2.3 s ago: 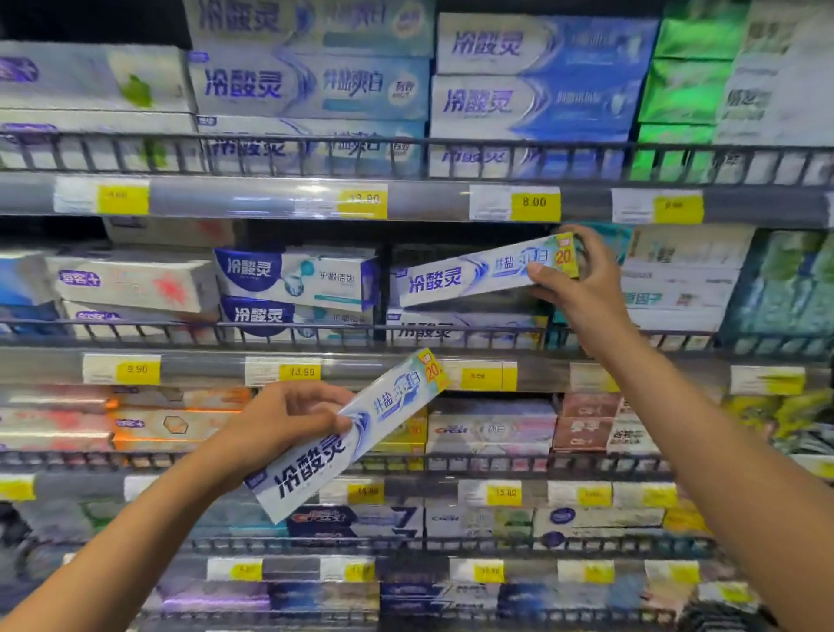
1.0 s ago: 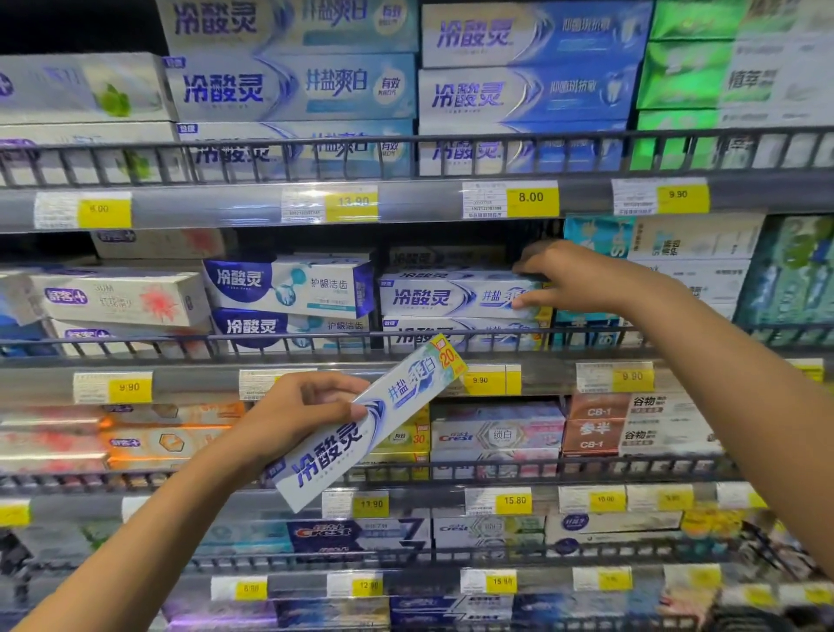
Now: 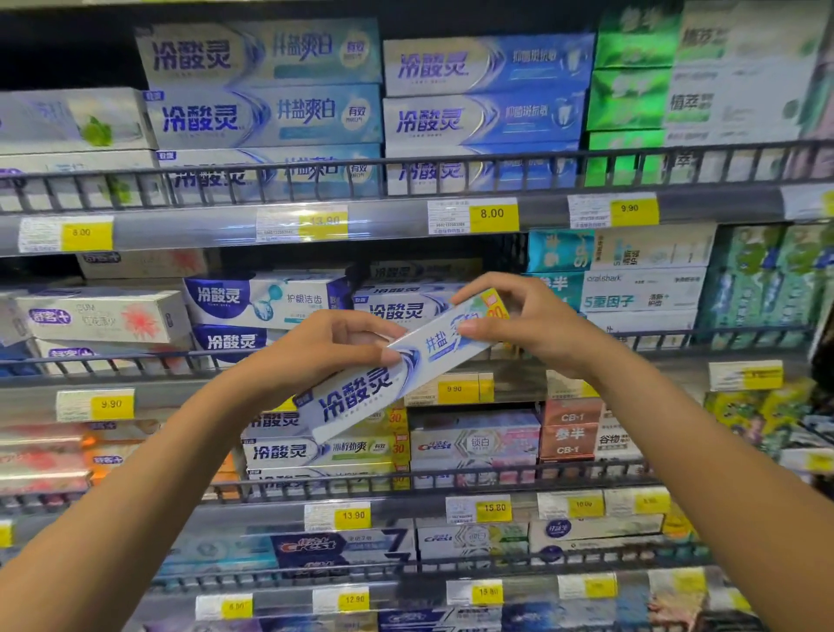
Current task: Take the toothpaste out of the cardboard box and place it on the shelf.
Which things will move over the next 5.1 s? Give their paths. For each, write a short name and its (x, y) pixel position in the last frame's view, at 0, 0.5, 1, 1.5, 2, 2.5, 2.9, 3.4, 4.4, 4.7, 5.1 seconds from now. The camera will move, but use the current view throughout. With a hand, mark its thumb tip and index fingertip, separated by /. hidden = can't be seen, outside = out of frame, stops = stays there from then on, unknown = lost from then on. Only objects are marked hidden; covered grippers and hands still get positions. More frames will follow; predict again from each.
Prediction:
white and blue toothpaste box with yellow end: (401, 364) (484, 285) (448, 269) (446, 277) (439, 275) (435, 273) (437, 272) (444, 274) stops
left hand: (398, 359)/(408, 340) (398, 301)/(390, 280) (377, 290)/(374, 257) (386, 298)/(365, 250) (385, 303)/(366, 259) (384, 311)/(354, 271) (389, 310)/(357, 269) (380, 312)/(353, 274) (211, 337)/(201, 265) (199, 333)/(191, 268) (200, 336)/(191, 271)
right hand: (462, 329)/(454, 308) (548, 271)/(551, 254) (491, 261)/(505, 239) (490, 277)/(532, 248) (488, 271)/(529, 240) (488, 273)/(521, 247) (490, 275)/(522, 246) (490, 280)/(532, 247) (315, 333)/(327, 278) (324, 330)/(327, 281) (334, 321)/(324, 273)

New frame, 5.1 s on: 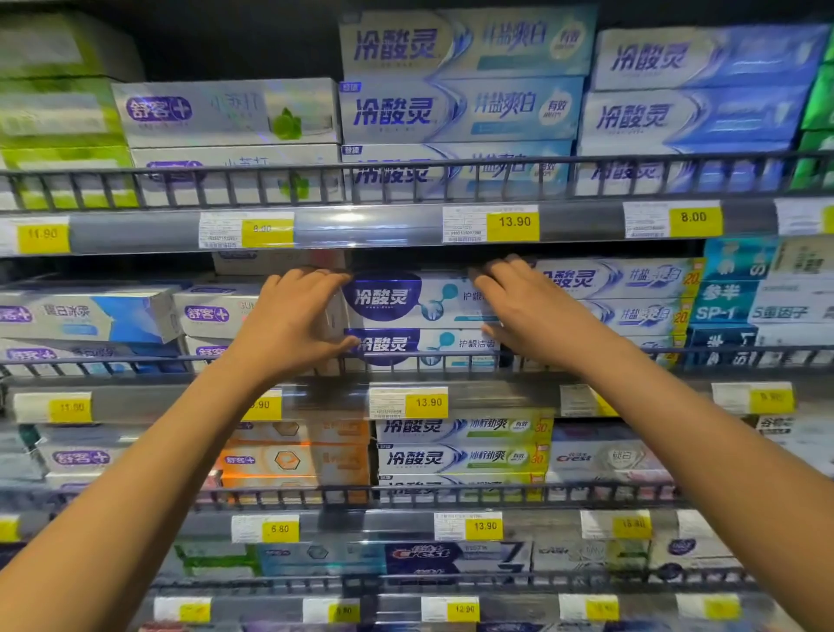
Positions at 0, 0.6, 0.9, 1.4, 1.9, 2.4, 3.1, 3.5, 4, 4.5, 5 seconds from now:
white and navy Lengsuanling toothpaste box: (420, 300) (412, 297) (466, 296) stops
white toothpaste box with red flower: (228, 311) (228, 311) (272, 316) (284, 316) (289, 316) (294, 313) (280, 311) (329, 311) stops
white toothpaste box with blue chevron: (81, 317) (81, 317) (81, 317) (81, 317) (81, 317) (81, 317) (81, 317) (151, 317) (166, 316) (148, 315) (125, 312)
left hand: (361, 338)/(349, 270) (331, 343)/(313, 265) (229, 354)/(230, 279) (201, 323)/(218, 282) (198, 317)/(213, 282) (199, 317)/(211, 282) (174, 330)/(172, 266) (36, 362)/(39, 287) (25, 358)/(31, 302) outside/(17, 294) outside/(3, 288)
right hand: (496, 326)/(486, 275) (446, 331)/(452, 274) (289, 316)/(308, 264) (286, 318)/(301, 288) (301, 314)/(309, 290) (305, 315)/(317, 297) (253, 321)/(266, 270) (109, 333)/(132, 277) (129, 330)/(148, 290) (135, 322)/(152, 284) (120, 324)/(147, 274)

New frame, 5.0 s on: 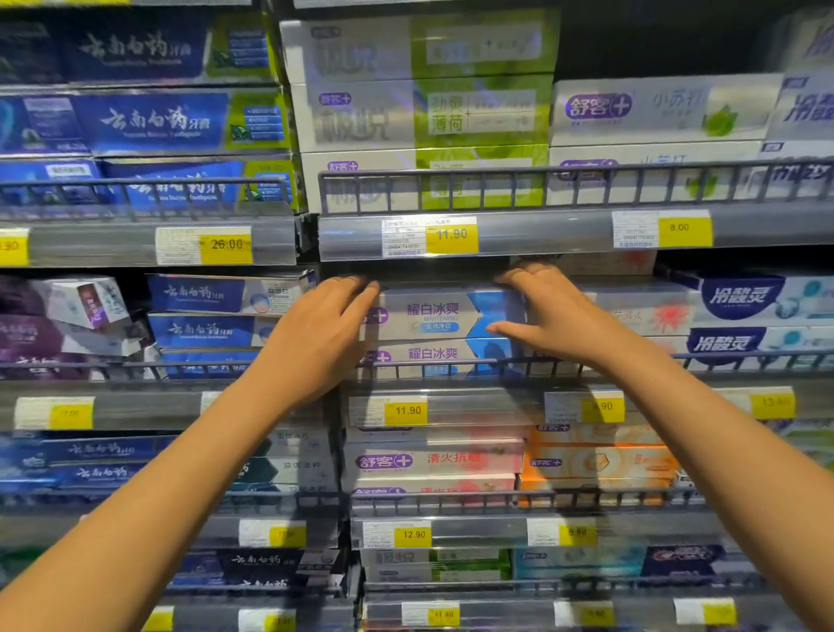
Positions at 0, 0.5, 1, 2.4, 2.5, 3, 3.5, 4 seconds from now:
white toothpaste box with blue chevron: (437, 314) (460, 314) stops
pink and silver Yunnan Baiyao toothpaste box: (68, 301) (68, 301) (68, 301) (68, 301) (68, 301) (99, 296) (105, 294) (107, 294)
left hand: (348, 351)/(360, 290) (180, 357)/(151, 311) (157, 340)/(145, 286) (158, 342)/(150, 290) (157, 343)/(149, 290) (29, 340)/(18, 297) (11, 329)/outside outside
right hand: (489, 326)/(494, 275) (310, 341)/(338, 301) (286, 307)/(309, 267) (297, 306)/(307, 273) (296, 307)/(306, 272) (169, 348)/(186, 314) (69, 320)/(79, 298) (84, 322)/(95, 296)

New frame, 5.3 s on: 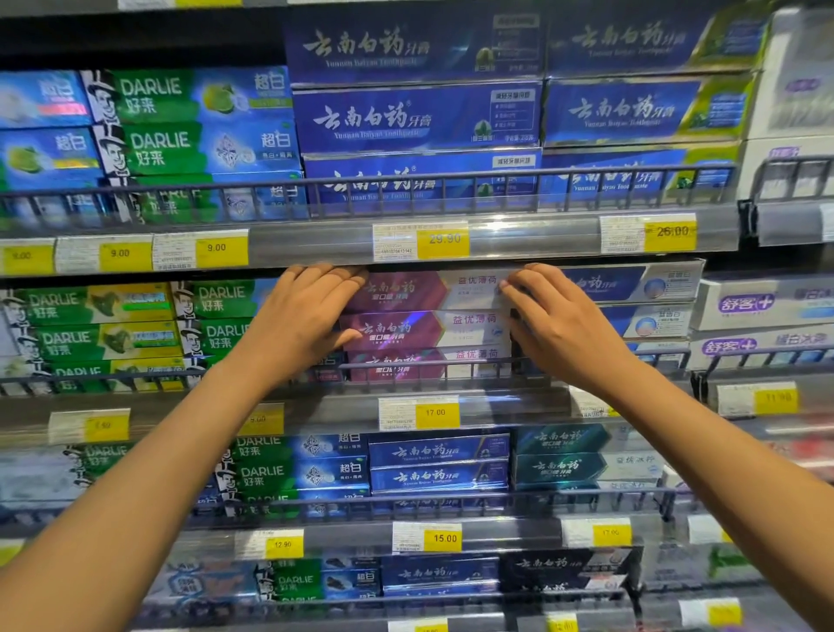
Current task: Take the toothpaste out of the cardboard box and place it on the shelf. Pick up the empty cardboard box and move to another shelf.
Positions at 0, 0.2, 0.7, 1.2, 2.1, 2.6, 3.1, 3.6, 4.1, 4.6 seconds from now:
left hand: (347, 344)/(348, 280) (350, 334)/(349, 278) (348, 338)/(348, 308) (330, 329)/(339, 310) (355, 330)/(338, 287) (371, 340)/(352, 291) (602, 445)/(537, 386) outside/(712, 541) outside outside
right hand: (510, 302)/(512, 280) (509, 304)/(511, 279) (501, 325)/(503, 295) (499, 320)/(501, 295) (502, 315)/(505, 289) (518, 329)/(519, 303) (738, 426)/(731, 371) outside outside outside

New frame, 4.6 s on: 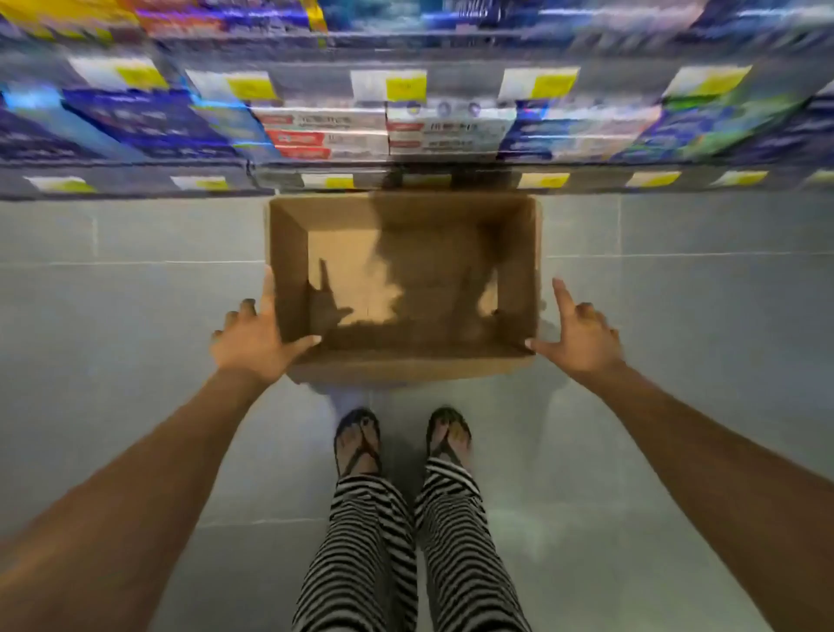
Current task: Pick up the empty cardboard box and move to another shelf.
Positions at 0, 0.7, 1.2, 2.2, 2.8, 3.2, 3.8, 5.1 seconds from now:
open brown cardboard box: (405, 287) (395, 282) (259, 327) outside outside outside outside outside
left hand: (317, 335)/(264, 265) (258, 321)/(230, 259) outside outside outside outside outside outside
right hand: (525, 338)/(560, 275) (538, 312)/(557, 245) (672, 340)/(734, 105) unknown

